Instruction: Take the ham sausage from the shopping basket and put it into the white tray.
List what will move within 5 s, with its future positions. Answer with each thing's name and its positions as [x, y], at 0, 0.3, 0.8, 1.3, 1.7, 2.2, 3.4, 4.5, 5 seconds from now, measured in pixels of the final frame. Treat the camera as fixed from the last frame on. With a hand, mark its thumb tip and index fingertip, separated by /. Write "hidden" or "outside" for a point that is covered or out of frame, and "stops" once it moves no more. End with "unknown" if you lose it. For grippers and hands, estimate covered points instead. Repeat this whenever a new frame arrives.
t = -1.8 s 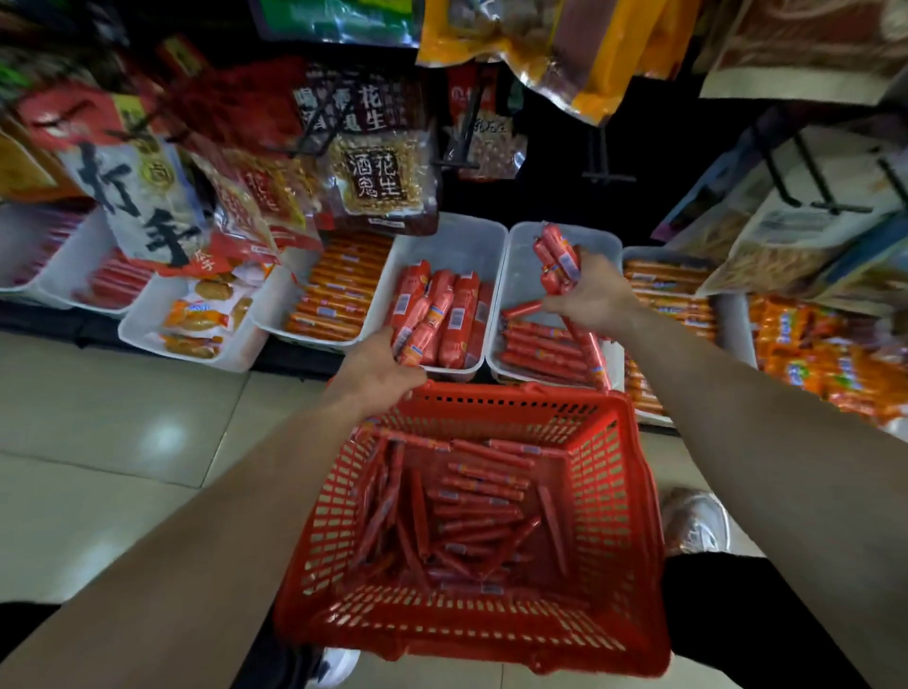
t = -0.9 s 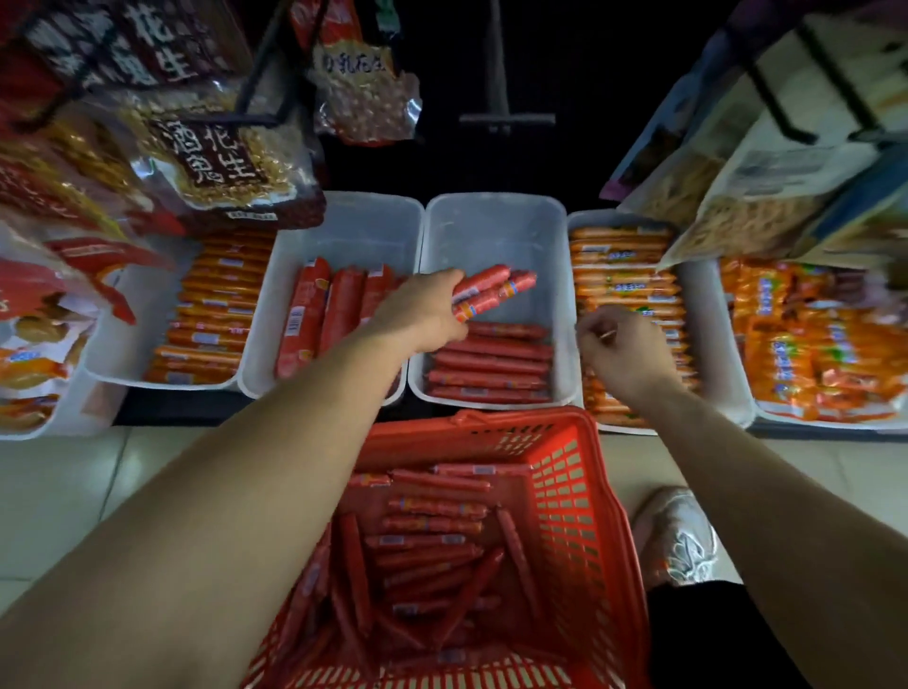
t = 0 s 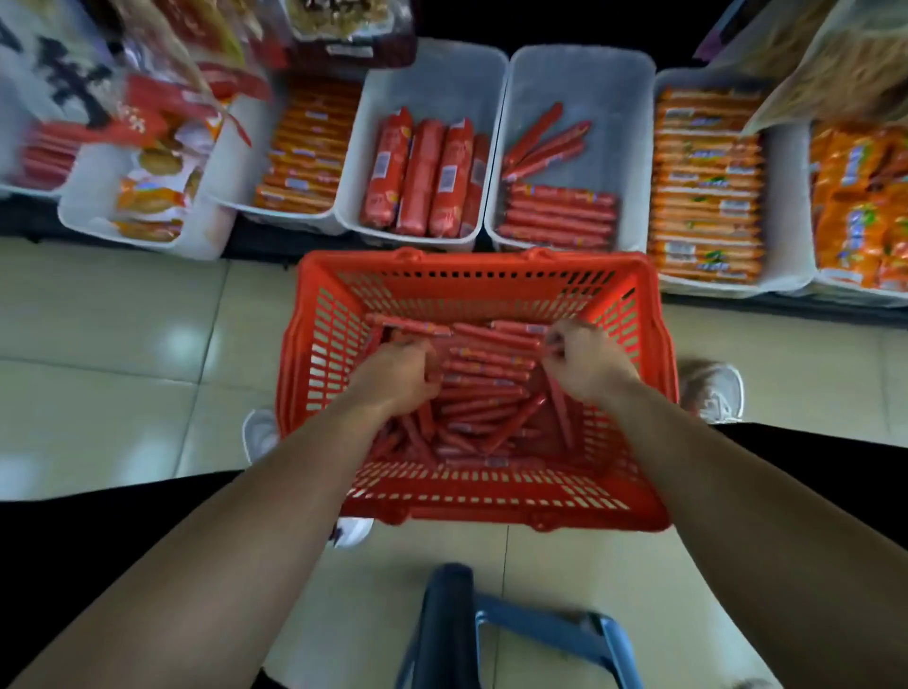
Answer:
bunch of thin red ham sausages: hidden hidden hidden [422, 361] [428, 361] [428, 373] [421, 330] [418, 177] [439, 166]
bunch of thin red ham sausages: hidden hidden hidden [476, 366] [488, 375] [504, 373] [511, 352] [548, 190] [547, 199]
left hand: [437, 387]/[431, 362] [426, 411]/[402, 360] [415, 380]/[396, 363] [435, 376]/[408, 360] [457, 353]/[408, 345] [440, 396]/[409, 354] [441, 353]/[411, 327] [435, 195]/[411, 177] [458, 193]/[433, 172]
right hand: [546, 359]/[545, 350] [540, 403]/[567, 386] [507, 375]/[507, 347] [481, 415]/[486, 346] [490, 415]/[500, 366] [504, 407]/[529, 359] [510, 394]/[514, 357] [555, 223]/[559, 161] [545, 227]/[542, 184]

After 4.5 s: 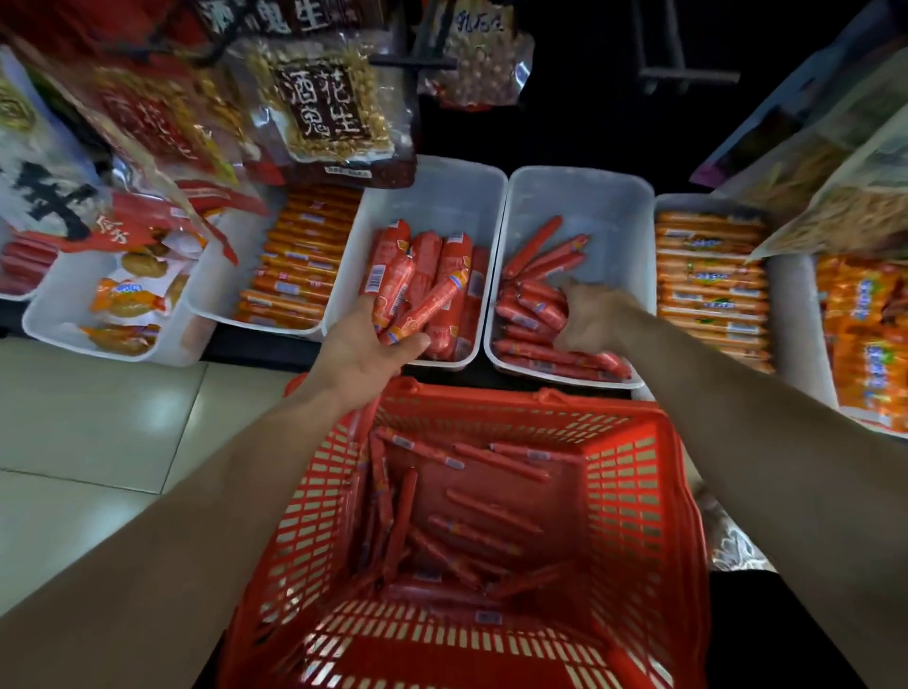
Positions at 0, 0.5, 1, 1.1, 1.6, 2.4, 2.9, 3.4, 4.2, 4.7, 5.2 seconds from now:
bunch of thin red ham sausages: [409, 310] [431, 299] [531, 252] [555, 246] [569, 253] [584, 258] [581, 253] [567, 246] stops
bunch of thin red ham sausages: [545, 313] [545, 325] [558, 338] stops
left hand: [427, 332]/[402, 308] [451, 330]/[425, 305] [542, 283]/[517, 258] [565, 276]/[547, 244] [588, 279]/[554, 218] [578, 298]/[584, 245] [555, 278]/[575, 224] [556, 302]/[553, 258] [402, 518]/[366, 475] [407, 518]/[394, 486] [395, 536]/[350, 501]
right hand: [553, 349]/[556, 283] [544, 356]/[539, 306] [634, 308]/[632, 284] [642, 321]/[651, 290] [620, 323]/[657, 292] [616, 315]/[657, 291] [613, 314]/[658, 290] [624, 333]/[655, 311] [480, 556]/[500, 508] [477, 524]/[494, 509] [471, 542]/[484, 514]

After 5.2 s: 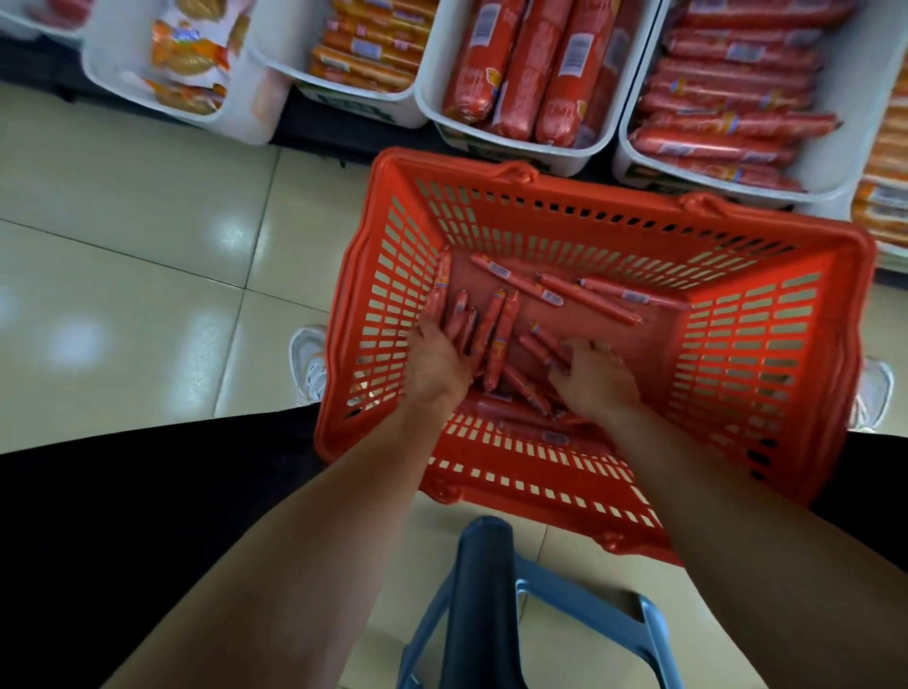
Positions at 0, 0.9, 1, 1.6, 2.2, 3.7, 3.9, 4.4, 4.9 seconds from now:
bunch of thin red ham sausages: [451, 315] [451, 315] [451, 315] [475, 302] [471, 306] [474, 314] [476, 302] [498, 206] [541, 6]
bunch of thin red ham sausages: hidden hidden hidden [571, 334] [557, 319] [576, 336] [583, 313] [723, 179] outside
left hand: [474, 351]/[429, 313] [496, 367]/[431, 310] [495, 367]/[433, 309] [488, 313]/[479, 313] [495, 320]/[448, 297] [488, 346]/[455, 310] [490, 342]/[454, 306] [515, 281]/[476, 227] [556, 78]/[531, 7]
right hand: [550, 369]/[565, 347] [523, 401]/[556, 340] [527, 402]/[554, 345] [596, 368]/[624, 338] [551, 335]/[578, 313] [565, 351]/[593, 330] [564, 340]/[592, 312] [708, 234]/[734, 190] [715, 19]/outside

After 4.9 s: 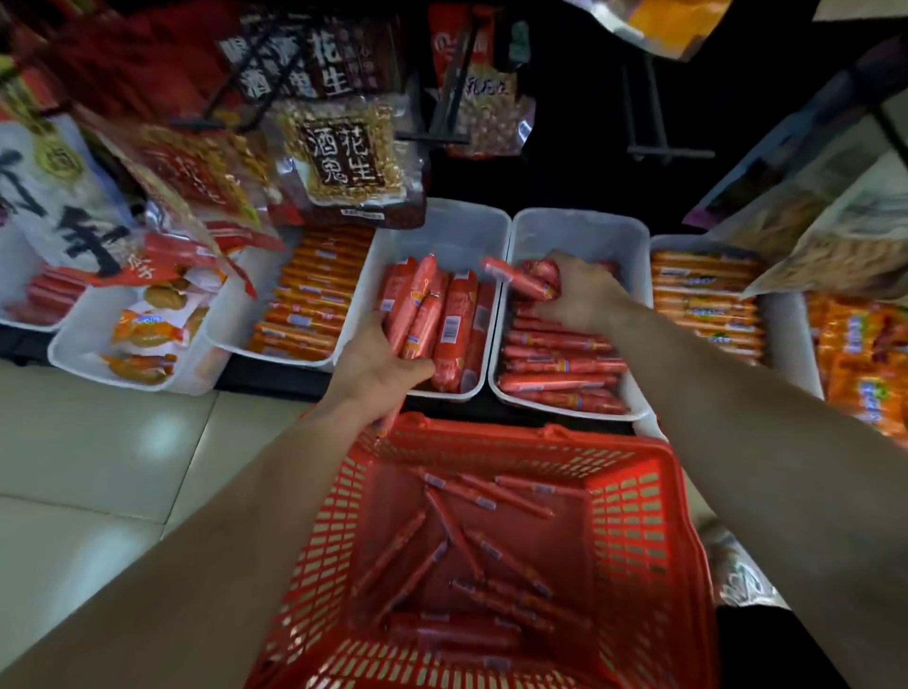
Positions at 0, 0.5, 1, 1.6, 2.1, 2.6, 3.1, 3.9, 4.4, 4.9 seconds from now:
bunch of thin red ham sausages: [413, 321] [493, 280] [458, 284] [593, 288] [562, 323] stops
bunch of thin red ham sausages: [536, 284] [540, 323] [543, 340] [553, 346] [553, 346] hidden hidden hidden hidden hidden
thick red ham sausage: [454, 629] [454, 629] [454, 629] [454, 629] [454, 629] [454, 629] [454, 629] [464, 578] [433, 557] [405, 502]
bunch of thin red ham sausages: hidden hidden hidden hidden hidden hidden [494, 583] [517, 535] [512, 535] [487, 526]
left hand: [430, 362]/[405, 323] [507, 314]/[486, 275] [472, 319]/[453, 279] [588, 321]/[581, 270] [526, 361]/[521, 328] [431, 588]/[412, 547] [427, 656]/[403, 535] [440, 603]/[451, 546] [412, 586]/[406, 538] [406, 542]/[382, 515]
right hand: [531, 314]/[539, 272] [552, 339]/[559, 297] [553, 340]/[546, 303] [647, 348]/[652, 338] [644, 367]/[660, 346] [519, 576]/[517, 524] [478, 669]/[495, 547] [491, 617]/[503, 551] [504, 582]/[540, 498] [496, 602]/[508, 504]

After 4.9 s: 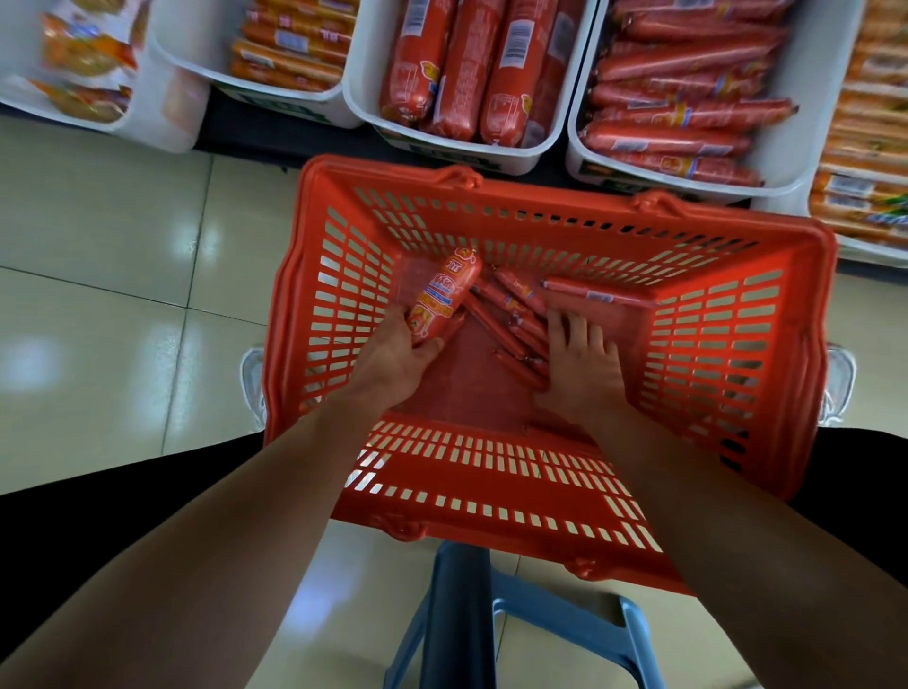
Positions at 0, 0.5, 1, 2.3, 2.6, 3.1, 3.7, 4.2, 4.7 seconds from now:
thick red ham sausage: [440, 298] [440, 295] [424, 287] [551, 49] [559, 47] [550, 66] stops
bunch of thin red ham sausages: [531, 330] [535, 349] [584, 308] [667, 18] [689, 32] [684, 33] [696, 53] stops
bunch of thin red ham sausages: hidden hidden hidden hidden hidden hidden hidden [445, 327] [461, 346]
left hand: [442, 337]/[414, 309] [444, 334]/[414, 310] [429, 348]/[391, 320] [548, 50]/[521, 31] [638, 12]/outside [657, 58]/outside [491, 300]/[490, 269] [447, 371]/[419, 317] [451, 375]/[443, 332]
right hand: [532, 401]/[557, 308] [534, 389]/[554, 340] [582, 384]/[609, 338] [668, 103]/[703, 11] [712, 94]/outside [733, 60]/outside [647, 279]/[645, 250] [562, 397]/[568, 366] [594, 314]/[591, 287]

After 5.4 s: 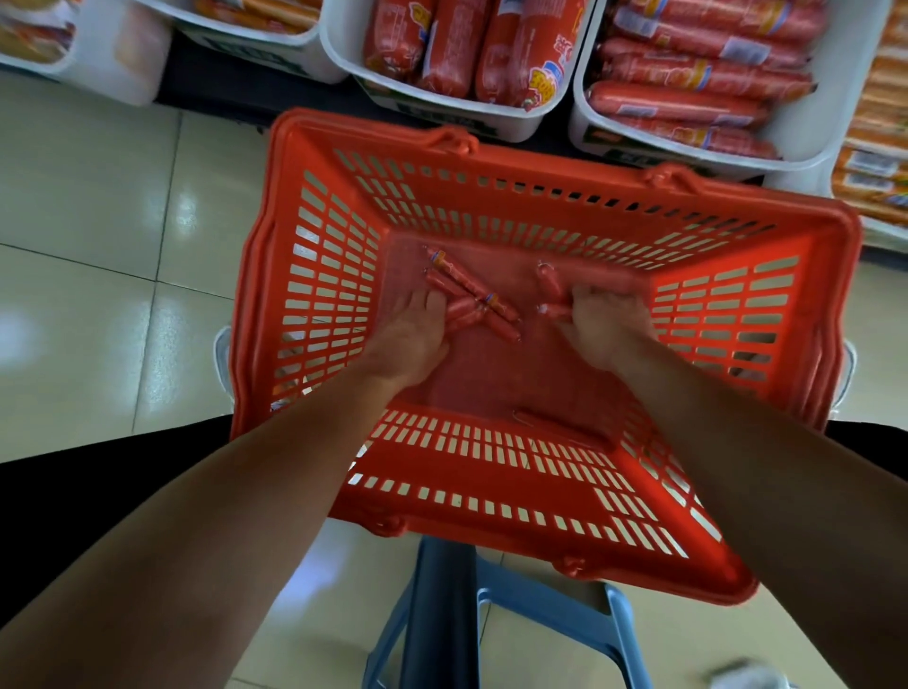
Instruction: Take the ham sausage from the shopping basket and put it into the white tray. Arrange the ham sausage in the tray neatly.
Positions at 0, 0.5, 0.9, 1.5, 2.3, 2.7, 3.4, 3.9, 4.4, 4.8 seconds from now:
bunch of thin red ham sausages: [463, 310] [479, 309] [448, 303] [449, 298] outside outside outside outside outside outside
bunch of thin red ham sausages: [559, 298] [531, 388] [553, 359] [594, 301] outside outside outside outside outside outside
left hand: [442, 339]/[441, 297] [459, 319]/[472, 272] [452, 336]/[421, 291] [476, 328]/[448, 300] [544, 96]/[505, 8] outside outside outside outside outside
right hand: [561, 319]/[580, 294] [516, 428]/[536, 365] [560, 389]/[573, 353] [555, 320]/[578, 304] [731, 70]/outside [844, 38]/outside [814, 25]/outside outside [685, 14]/outside [666, 72]/outside

